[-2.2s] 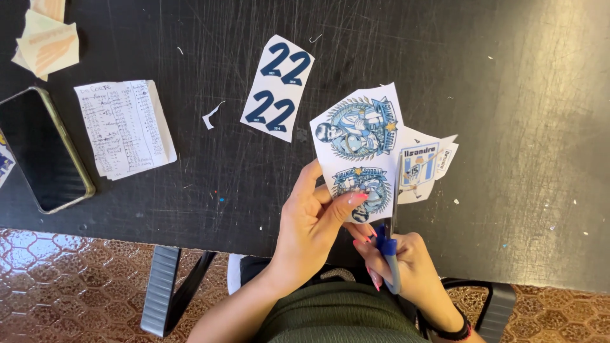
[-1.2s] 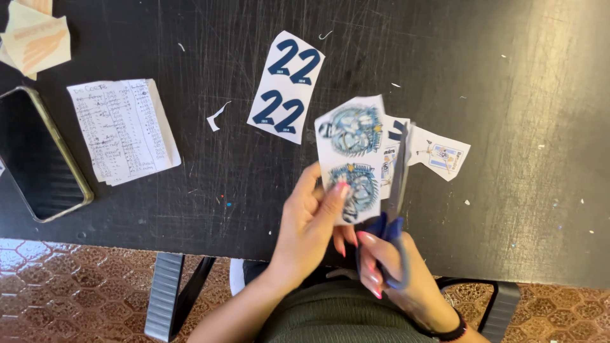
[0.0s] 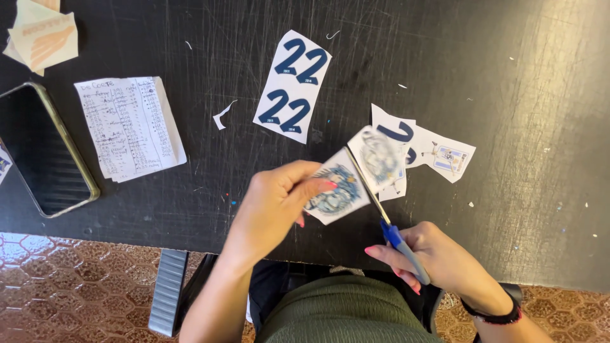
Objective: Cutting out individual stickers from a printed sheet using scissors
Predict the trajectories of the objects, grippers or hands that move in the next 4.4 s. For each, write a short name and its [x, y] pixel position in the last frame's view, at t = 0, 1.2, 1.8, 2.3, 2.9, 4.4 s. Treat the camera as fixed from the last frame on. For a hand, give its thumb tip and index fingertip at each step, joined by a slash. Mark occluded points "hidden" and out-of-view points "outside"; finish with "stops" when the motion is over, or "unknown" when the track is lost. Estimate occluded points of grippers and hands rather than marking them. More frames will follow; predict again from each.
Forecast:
blue and grey scissors: [386, 221] [462, 155] [468, 164] [505, 154] [562, 84] [407, 140]
blue portrait emblem sticker: [334, 191] [292, 147] stops
blue portrait emblem sticker: [378, 156] hidden [362, 143] stops
single navy 22 sticker: [397, 134] [436, 158] [429, 141] [456, 128] [380, 80] [372, 60]
striped football jersey sticker: [448, 158] [448, 158] [442, 153] [466, 164] [453, 93] [455, 91]
left hand: [327, 181]/[336, 176] [398, 140]/[405, 121] [419, 169]/[421, 139] [416, 165]/[414, 122] [367, 78]/[360, 102] [367, 89]/[348, 114]
right hand: [368, 251]/[411, 279] [460, 139]/[494, 110] [429, 158]/[452, 153] [453, 154]/[472, 159] [466, 96]/[482, 98] [381, 177]/[411, 202]

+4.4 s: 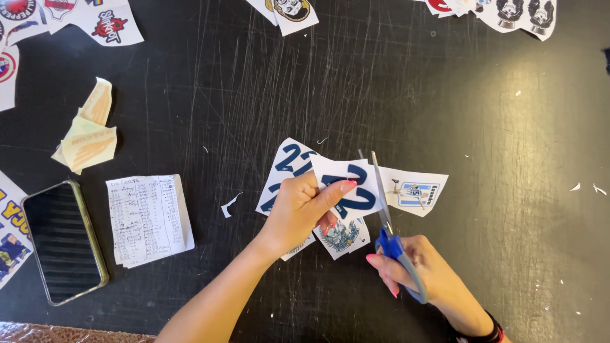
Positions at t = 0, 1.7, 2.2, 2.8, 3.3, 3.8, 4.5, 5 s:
blue and grey scissors: [387, 224] [432, 226] [466, 226] [392, 231] [392, 220] [400, 226] [400, 229] [392, 237]
single navy 22 sticker: [347, 187] [375, 207] [365, 193] [360, 182] [363, 187] [369, 196] [371, 191] [368, 187]
left hand: [350, 187]/[335, 206] [374, 227]/[364, 247] [366, 203]/[363, 227] [358, 197]/[372, 210] [360, 207]/[365, 226] [367, 214]/[366, 240] [356, 207]/[356, 223] [346, 197]/[309, 223]
right hand: [368, 257]/[396, 281] [387, 219]/[390, 228] [413, 214]/[411, 218] [362, 260]/[360, 282] [360, 248]/[364, 264] [366, 249]/[367, 260] [365, 252]/[376, 269] [362, 263]/[382, 277]

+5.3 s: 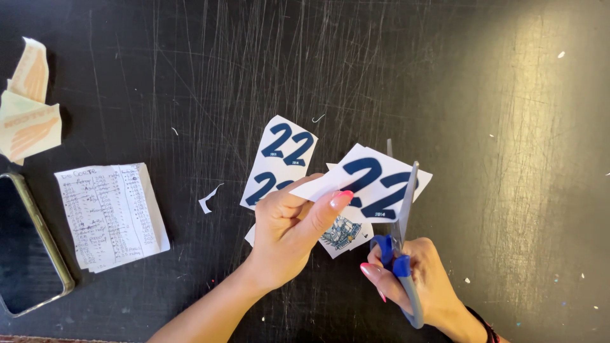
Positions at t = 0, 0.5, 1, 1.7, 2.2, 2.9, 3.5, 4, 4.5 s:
single navy 22 sticker: [374, 188] [370, 183] [361, 171] [368, 177] [370, 178] [369, 178] [375, 173] stops
left hand: [344, 199]/[321, 225] [340, 195]/[341, 202] [358, 201]/[369, 214] [361, 208]/[373, 221] [362, 211]/[373, 221] [362, 211]/[375, 220] [352, 200]/[367, 207] [347, 197]/[351, 219] [341, 194]/[343, 220]
right hand: [362, 265]/[386, 281] [360, 260]/[382, 286] [353, 269]/[375, 290] [355, 265]/[378, 282] [357, 260]/[380, 283] [354, 254]/[383, 292] [355, 256]/[384, 293] [357, 262]/[388, 294] [358, 267]/[386, 293]

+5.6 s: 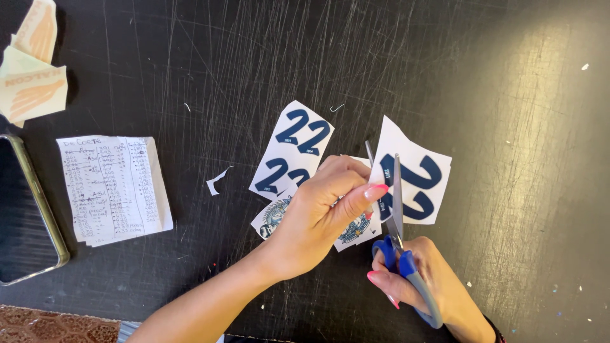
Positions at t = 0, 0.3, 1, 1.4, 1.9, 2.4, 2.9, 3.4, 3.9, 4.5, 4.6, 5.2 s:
blue and grey scissors: [396, 236] [397, 236] [417, 243] [425, 234] [424, 252] [422, 248] [421, 248] [424, 246] [423, 245] stops
single navy 22 sticker: [408, 181] [406, 179] [391, 191] [399, 195] [407, 213] [407, 218] [406, 218] [406, 218] [406, 210] [402, 202] stops
left hand: [376, 193]/[366, 217] [377, 194]/[368, 218] [371, 189]/[380, 195] [398, 215]/[389, 237] [401, 228]/[404, 238] [407, 234]/[421, 236] [406, 238]/[403, 249] [404, 237]/[402, 256] [397, 229]/[409, 229] [384, 216]/[389, 219] [381, 213]/[380, 223] [384, 208]/[387, 215]
right hand: [368, 274]/[399, 296] [368, 271]/[399, 298] [400, 297]/[415, 306] [392, 282]/[399, 292] [392, 293]/[390, 286] [378, 265]/[381, 277] [383, 257]/[395, 268] [382, 254]/[399, 266] [381, 246]/[395, 275] [380, 248]/[396, 285] [379, 248]/[397, 286] [380, 256]/[392, 284]

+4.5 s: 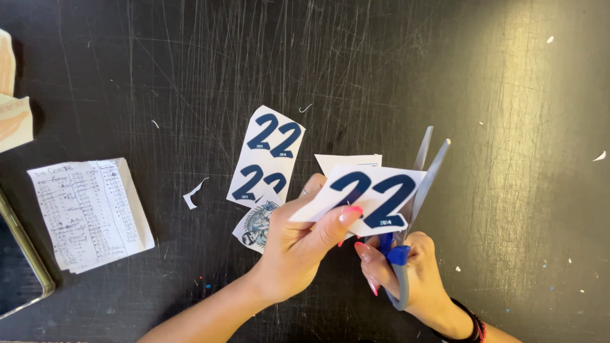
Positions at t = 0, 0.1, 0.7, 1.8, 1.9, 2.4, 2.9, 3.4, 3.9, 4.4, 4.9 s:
blue and grey scissors: [401, 235] [401, 235] [403, 233] [408, 227] [407, 227] [399, 230] [393, 231] [383, 236] [388, 225] [389, 225] [393, 221]
single navy 22 sticker: [368, 198] [365, 197] [367, 195] [367, 192] [366, 192] [356, 190] [346, 188] [331, 186] [347, 163] [357, 172] [356, 179]
left hand: [351, 214]/[357, 216] [347, 211]/[349, 222] [348, 207]/[354, 212] [340, 197]/[351, 198] [337, 197]/[350, 185] [329, 189]/[314, 222] [316, 182]/[297, 220] [303, 173]/[280, 212] [333, 192]/[318, 206] [346, 195]/[344, 223] [349, 203]/[345, 240]
right hand: [358, 245]/[378, 280] [357, 245]/[379, 281] [359, 253]/[374, 279] [365, 255]/[388, 277] [364, 256]/[387, 275] [361, 253]/[383, 282] [355, 256]/[377, 284] [349, 262]/[383, 296] [350, 252]/[373, 280] [354, 267]/[365, 278] [354, 255]/[363, 270]

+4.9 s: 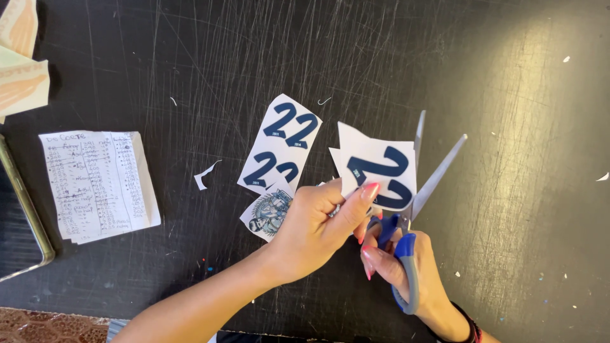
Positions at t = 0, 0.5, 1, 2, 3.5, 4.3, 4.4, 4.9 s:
blue and grey scissors: [404, 219] [408, 219] [410, 221] [410, 225] [397, 225] stops
single navy 22 sticker: [377, 171] [373, 177] [377, 179] [384, 174] [379, 156] [388, 171] stops
left hand: [370, 194]/[360, 231] [380, 201]/[356, 244] [383, 206]/[360, 254] [372, 206]/[385, 205] [362, 191]/[359, 216] [373, 201]/[364, 223] [373, 201]/[367, 221] [372, 199]/[362, 226]
right hand: [365, 248]/[369, 265] [369, 247]/[371, 258] [369, 242]/[373, 265] [367, 240]/[380, 275] stops

